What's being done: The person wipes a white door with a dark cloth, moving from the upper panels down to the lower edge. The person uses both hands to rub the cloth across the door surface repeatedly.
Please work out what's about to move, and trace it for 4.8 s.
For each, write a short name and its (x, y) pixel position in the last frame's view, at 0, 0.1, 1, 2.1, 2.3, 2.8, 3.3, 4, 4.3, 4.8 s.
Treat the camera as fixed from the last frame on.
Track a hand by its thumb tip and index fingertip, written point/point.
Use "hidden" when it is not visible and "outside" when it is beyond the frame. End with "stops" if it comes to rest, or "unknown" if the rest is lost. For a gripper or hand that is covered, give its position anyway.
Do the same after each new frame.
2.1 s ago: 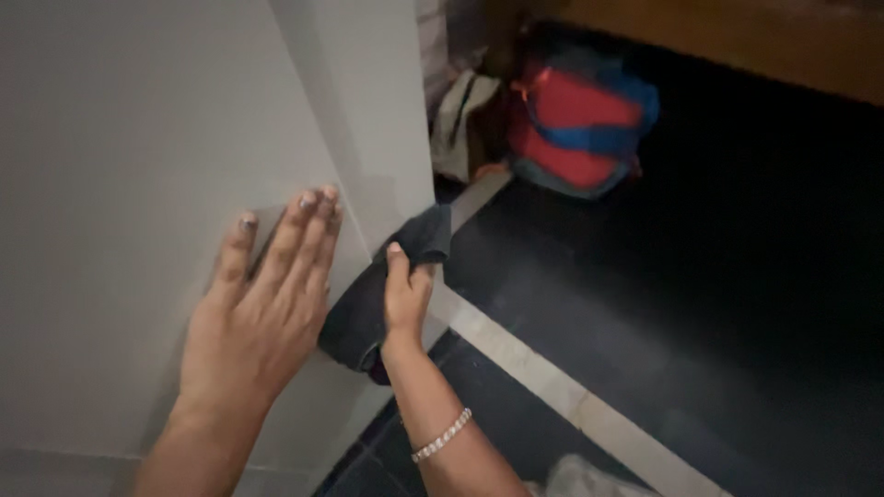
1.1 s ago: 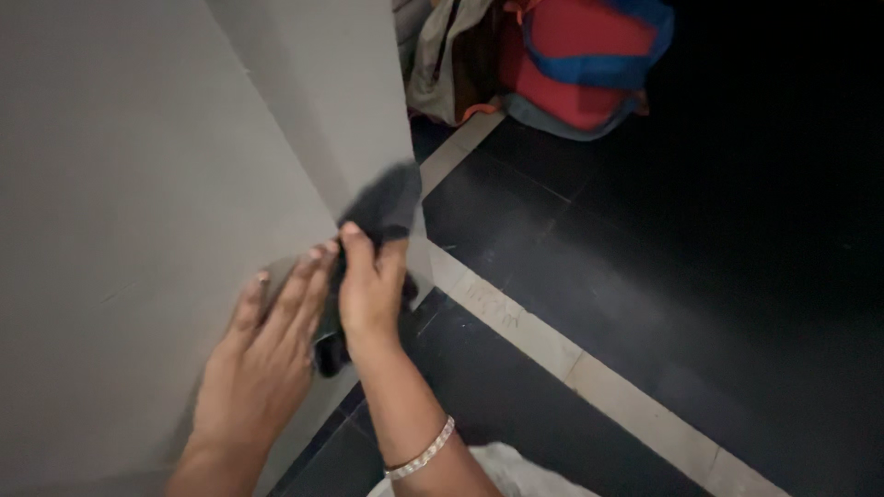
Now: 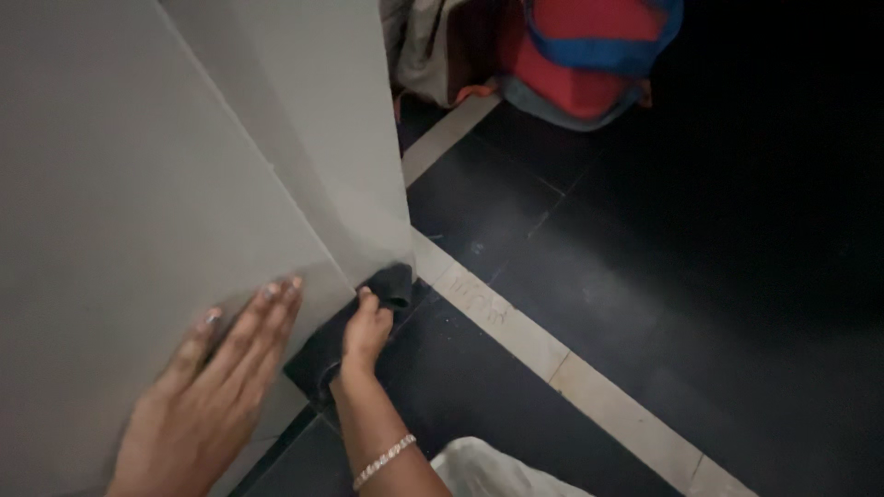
dark grey cloth: (345, 331) (337, 322) (291, 414) (191, 472) outside (261, 364) (175, 358) hidden outside hidden
left hand: (289, 378)/(305, 302) (263, 388)/(277, 306) (221, 418)/(232, 346) outside/(87, 463) outside outside outside unknown
right hand: (366, 285)/(358, 305) (357, 281)/(348, 301) (334, 343)/(308, 339) (155, 484)/(165, 448) outside/(110, 471) (242, 354)/(276, 329) (118, 372)/(197, 280) unknown

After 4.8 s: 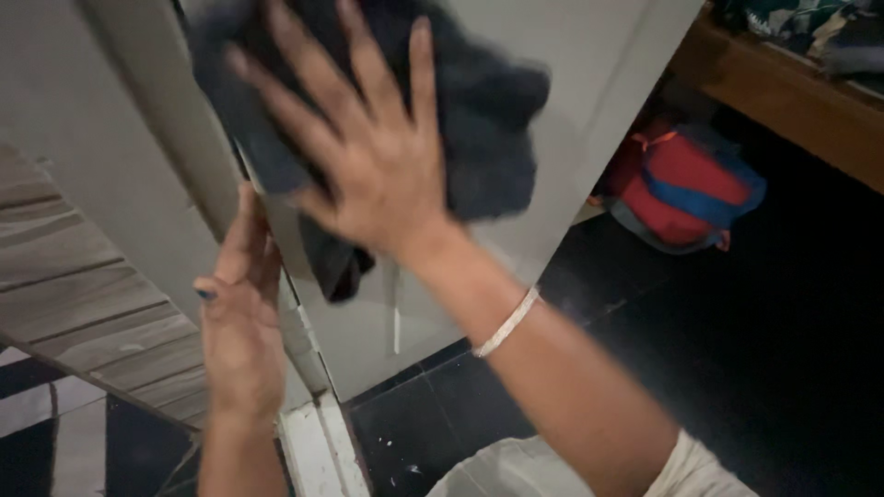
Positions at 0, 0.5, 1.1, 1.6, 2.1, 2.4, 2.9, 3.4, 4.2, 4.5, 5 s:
dark grey cloth: (373, 117) (379, 284) (361, 373) (388, 393) (368, 375) (472, 327) (412, 321) (453, 292) (457, 206) (569, 145) (560, 39)
left hand: (198, 284)/(245, 194) (218, 306)/(271, 268) (292, 363)/(304, 353) (342, 379)/(317, 367) (374, 363)/(340, 372) (398, 333)/(378, 338) (382, 280)/(382, 233) (371, 277)/(382, 231) (417, 73)/outside (427, 78)/outside outside
right hand: (282, 174)/(255, 80) (337, 317)/(303, 288) (339, 381)/(361, 352) (427, 356)/(399, 369) (416, 345)/(387, 340) (497, 300)/(480, 302) (378, 322)/(424, 298) (446, 275)/(479, 266) (403, 203)/(455, 152) (563, 109)/(603, 91) (488, 8)/outside

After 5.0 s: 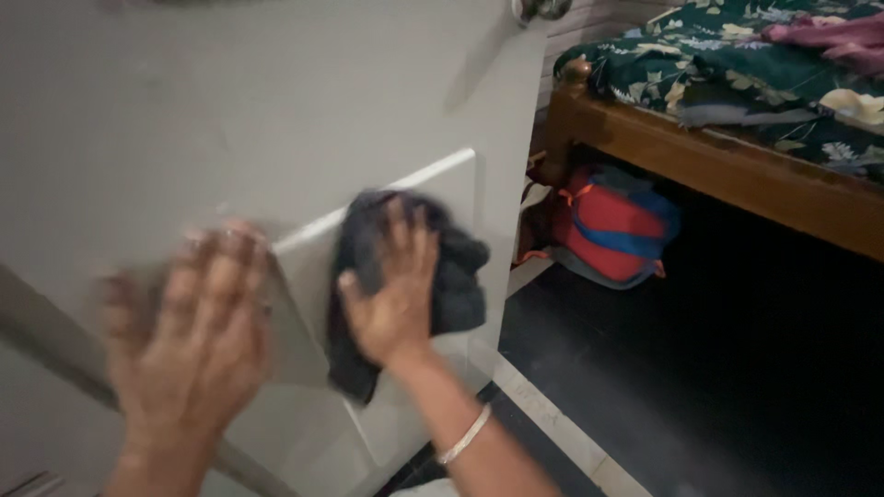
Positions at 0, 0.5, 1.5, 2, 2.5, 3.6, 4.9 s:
dark grey cloth: (401, 276) (388, 239) (354, 160) (208, 159) outside hidden outside
left hand: (255, 308)/(250, 247) (238, 292)/(220, 226) (229, 286)/(198, 226) (129, 318)/(128, 258) outside outside outside
right hand: (346, 272)/(383, 211) (312, 223)/(365, 156) (275, 173)/(273, 68) (67, 178)/(0, 21) outside unknown

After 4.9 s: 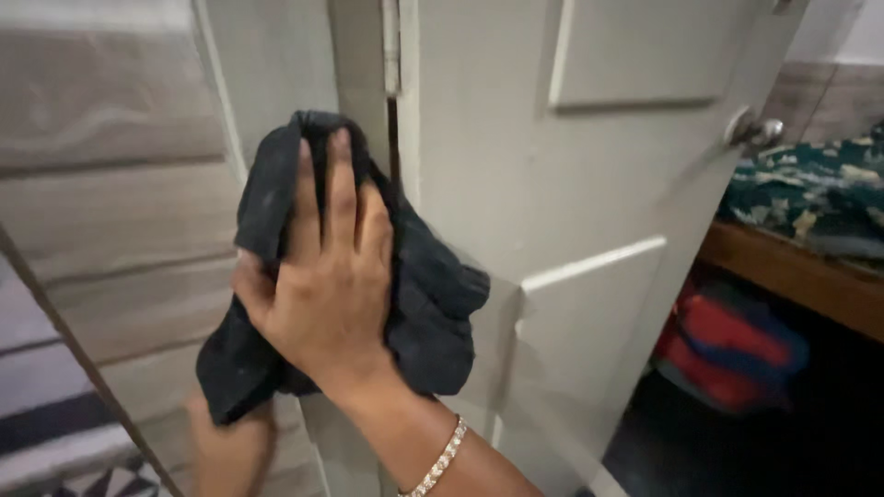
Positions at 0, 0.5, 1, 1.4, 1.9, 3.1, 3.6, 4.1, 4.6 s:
dark grey cloth: (343, 276) (369, 446) (347, 393) outside (382, 454) (372, 421) outside outside outside
left hand: (266, 368)/(255, 326) (206, 466)/(281, 400) (259, 397)/(285, 353) (259, 454)/(287, 390) (329, 479)/(292, 435) (356, 493)/(307, 447) outside/(310, 475) outside outside/(265, 449)
right hand: (243, 248)/(309, 150) (295, 442)/(325, 383) (288, 421)/(314, 353) outside/(332, 470) (315, 463)/(337, 408) (298, 443)/(320, 380) outside/(341, 496) outside outside/(287, 483)

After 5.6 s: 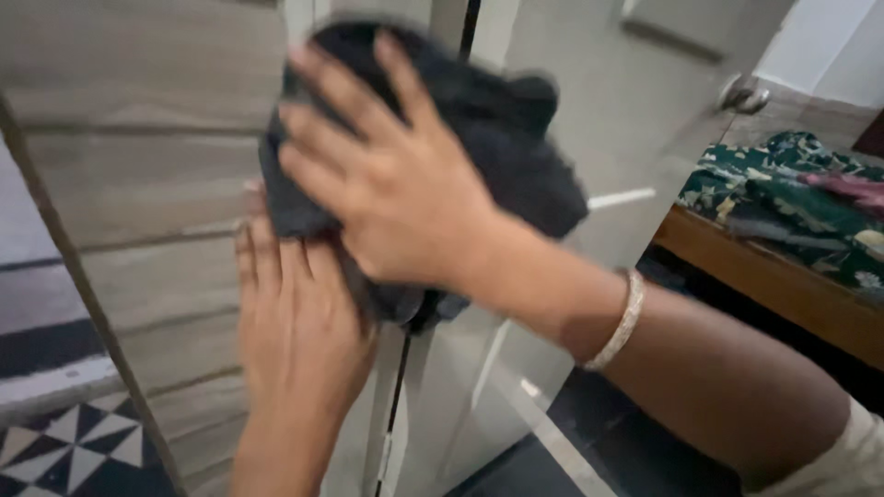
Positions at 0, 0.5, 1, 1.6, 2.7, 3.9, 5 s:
dark grey cloth: (414, 166) (437, 32) outside outside hidden (513, 213) outside
left hand: (350, 286)/(302, 209) (364, 241)/(293, 175) (366, 190)/(294, 97) outside outside (398, 71)/outside (390, 97)/(391, 20)
right hand: (327, 189)/(283, 133) (340, 23)/outside outside outside unknown

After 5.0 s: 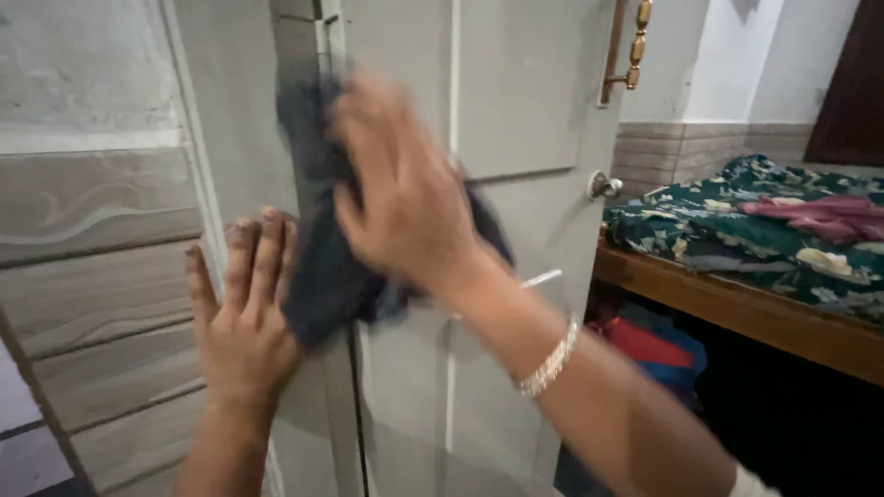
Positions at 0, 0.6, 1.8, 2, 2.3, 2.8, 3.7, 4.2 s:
dark grey cloth: (380, 221) (400, 342) (396, 399) (392, 437) outside outside (504, 461) (518, 430)
left hand: (294, 278)/(284, 233) (288, 347)/(287, 302) outside/(284, 475) outside/(267, 488) outside/(286, 488) outside/(307, 488) (510, 431)/(505, 383) (493, 424)/(507, 382)
right hand: (349, 198)/(338, 135) (344, 356)/(329, 306) (359, 416)/(353, 381) (354, 452)/(354, 421) outside outside/(364, 486) (487, 434)/(499, 403) (525, 403)/(534, 394)

